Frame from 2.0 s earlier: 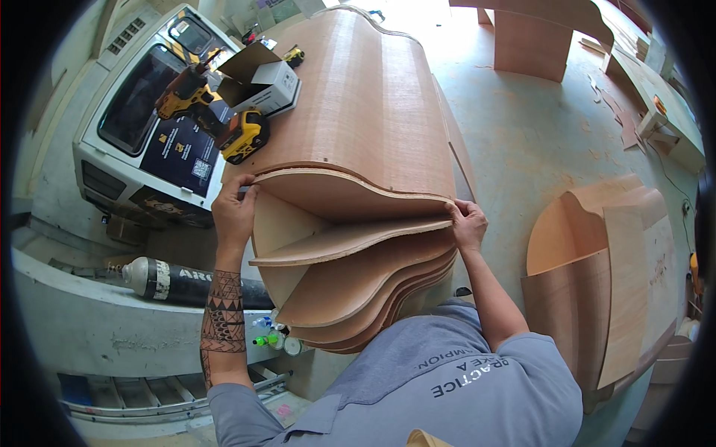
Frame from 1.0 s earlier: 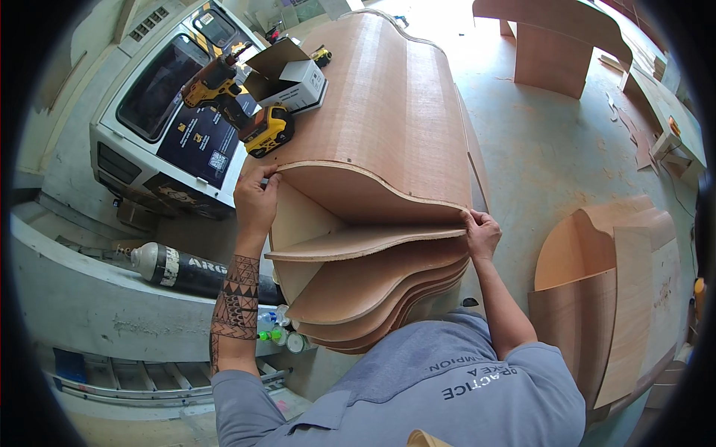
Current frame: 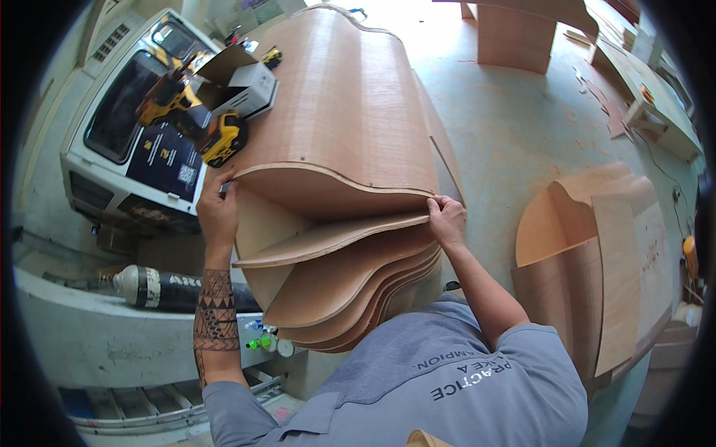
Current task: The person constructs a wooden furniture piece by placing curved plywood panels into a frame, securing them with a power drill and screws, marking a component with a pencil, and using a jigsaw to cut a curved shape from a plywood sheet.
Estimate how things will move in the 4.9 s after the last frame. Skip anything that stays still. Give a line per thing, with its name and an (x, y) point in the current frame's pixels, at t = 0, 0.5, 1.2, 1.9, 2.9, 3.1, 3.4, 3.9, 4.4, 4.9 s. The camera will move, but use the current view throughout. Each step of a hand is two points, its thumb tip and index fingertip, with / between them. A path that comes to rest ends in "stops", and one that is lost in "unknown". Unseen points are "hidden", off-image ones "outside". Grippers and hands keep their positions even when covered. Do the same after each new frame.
curved plywood panel: (322, 191) (322, 191) (319, 193) (329, 191) (318, 206) (316, 211) (310, 215) (301, 217) (292, 224) (293, 220)
left hand: (235, 181)/(232, 172) (232, 181)/(230, 171) (239, 184)/(238, 174) (236, 186)/(235, 174) (235, 213)/(235, 204) (236, 217)/(236, 208) (237, 223)/(235, 212) (245, 225)/(227, 200) (247, 213)/(244, 203) (228, 261)/(229, 252)
right hand: (431, 198)/(434, 199) (430, 198)/(434, 202) (435, 199)/(441, 203) (444, 200)/(441, 197) (445, 206)/(440, 201) (446, 204)/(441, 200) (447, 203)/(441, 199) (448, 198)/(443, 194) (449, 194)/(444, 190) (455, 192)/(450, 187)

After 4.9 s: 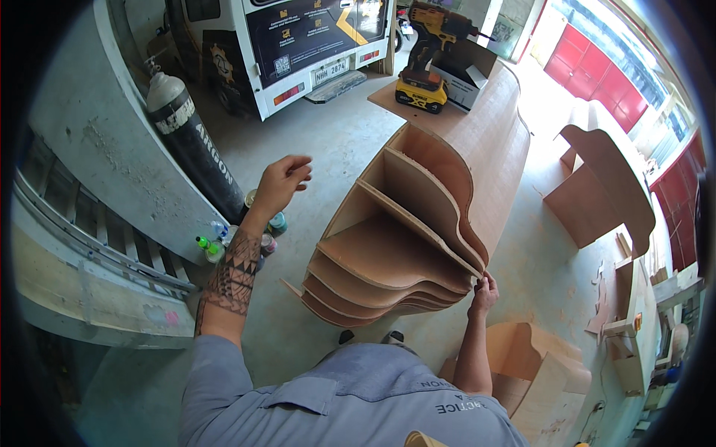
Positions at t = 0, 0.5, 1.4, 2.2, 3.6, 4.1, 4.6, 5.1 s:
left hand: (307, 167)/(310, 161) (289, 386)/(290, 383) (298, 366)/(298, 364) (290, 430)/(287, 429) (232, 309)/(234, 310) (248, 289)/(249, 290) (247, 240)/(245, 242) (262, 255)/(262, 255)
right hand: (485, 276)/(485, 270) (480, 288)/(479, 283) (417, 379)/(414, 384) (359, 376)/(367, 375) (357, 380)/(359, 383) (392, 364)/(390, 364) (296, 353)/(296, 358) (270, 357)/(275, 369)

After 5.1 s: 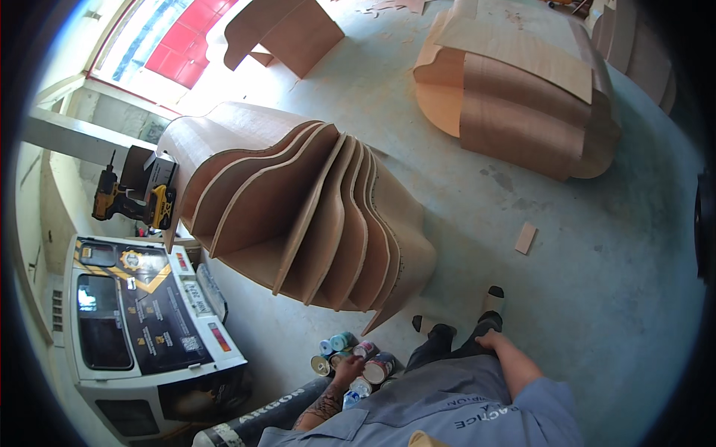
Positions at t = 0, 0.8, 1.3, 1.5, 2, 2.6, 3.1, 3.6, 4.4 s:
curved plywood panel: (233, 182) (254, 167) (246, 163) (245, 162) (241, 163) (255, 175) (255, 191) (274, 206) (214, 126)
left hand: (358, 356)/(360, 356) (188, 223)/(181, 204) (183, 228)/(178, 216) (183, 227)/(179, 216) (185, 228)/(180, 218) (200, 222)/(196, 219) (204, 237)/(198, 233) (211, 248)/(202, 242) (133, 159)/(129, 169)
right hand: (475, 338)/(491, 330) (486, 337)/(505, 324) (483, 344)/(499, 334) (484, 343)/(499, 334) (483, 341)/(499, 333) (495, 320)/(503, 320) (512, 271)/(516, 275) (453, 202)/(457, 204) (505, 140)/(509, 146)

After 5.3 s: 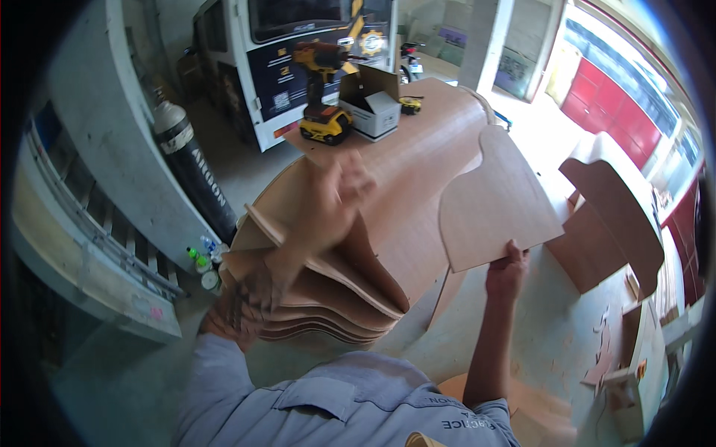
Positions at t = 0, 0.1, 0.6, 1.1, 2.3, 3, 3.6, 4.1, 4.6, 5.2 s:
curved plywood panel: (496, 203) (504, 181) (455, 108) (445, 105) stops
curved plywood panel: (324, 263) (324, 263) (324, 263) (324, 263) (322, 246) (322, 247) (317, 245) (321, 254) stops
yellow cordless drill: (322, 92) (322, 92) (299, 97) (233, 289) (407, 341) (408, 340) (408, 342) (406, 348) (408, 346) (412, 343)
left hand: (368, 183)/(360, 158) (326, 117)/(304, 100) (306, 103)/(291, 87) (177, 246)/(177, 236) (420, 339)/(413, 334) (420, 341)/(412, 335) stops
right hand: (512, 242)/(520, 231) (522, 213)/(526, 204) (471, 121)/(468, 117) (474, 125)/(479, 123) (357, 271)/(344, 256) (355, 275)/(347, 258) (356, 277)/(347, 261) stops

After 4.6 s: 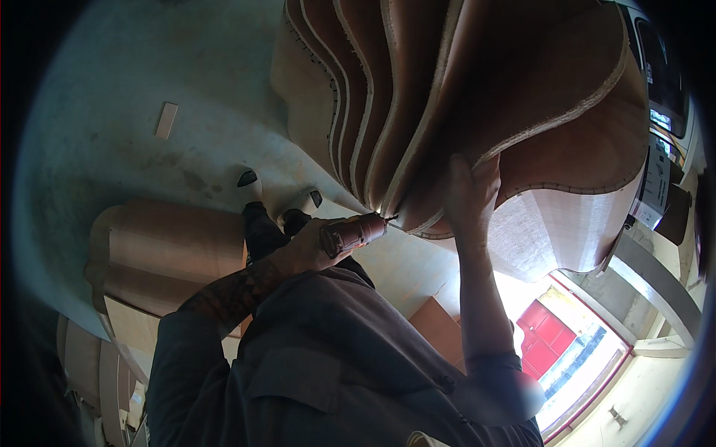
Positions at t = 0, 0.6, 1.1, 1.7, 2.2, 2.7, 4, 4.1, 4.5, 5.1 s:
curved plywood panel: (526, 101) (523, 104) (528, 101) (531, 98) (504, 106) (504, 106) (507, 72) stops
yellow cordless drill: (349, 237) (353, 238) (343, 229) (336, 227) (331, 218) (320, 221) (175, 142) (174, 139) (161, 126) (146, 88)
left hand: (356, 252)/(360, 230) (354, 252)/(358, 232) (350, 241)/(358, 223) (339, 244)/(340, 227) (337, 232)/(339, 215) (329, 237)/(342, 212) (183, 163)/(183, 156) (180, 160)/(181, 153) (172, 139)/(176, 128) (148, 120)/(152, 112)
right hand: (459, 157)/(470, 133) (462, 156)/(476, 130) (464, 158)/(481, 128) (460, 155)/(483, 144) (386, 203)/(382, 199) (379, 205)/(373, 200) (420, 160)/(440, 158) (419, 160)/(438, 160) (416, 145)/(432, 156) (412, 149)/(426, 156)

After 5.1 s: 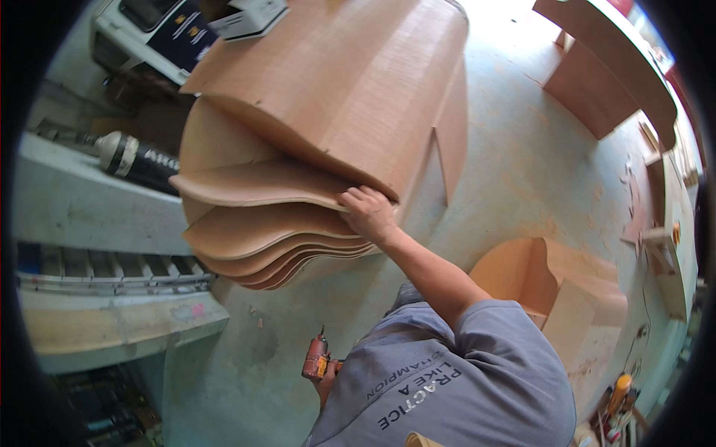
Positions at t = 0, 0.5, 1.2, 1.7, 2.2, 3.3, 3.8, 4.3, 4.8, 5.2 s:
curved plywood panel: (263, 187) (265, 180) (276, 173) (240, 183) (253, 183) (259, 183) (264, 174) (264, 183) (111, 171) (111, 171)
yellow cordless drill: (318, 360) (331, 369) (315, 362) (250, 342) (225, 265) (155, 161) (119, 180) (201, 187) (210, 186) (214, 187)
left hand: (337, 361)/(334, 358) (346, 366)/(342, 371) (323, 356)/(320, 357) (261, 350)/(258, 351) (231, 264)/(230, 260) (161, 161)/(168, 143) (122, 174)/(124, 156) (202, 189)/(211, 174) (210, 192)/(220, 182) (213, 195)/(223, 183)
right hand: (343, 212)/(343, 203) (354, 202)/(350, 190) (373, 195)/(377, 188) (329, 217)/(328, 191) (327, 199)/(335, 183) (327, 194)/(341, 186) (318, 184)/(334, 177) (342, 194)/(352, 182) (199, 197)/(202, 171) (202, 161)/(204, 153)

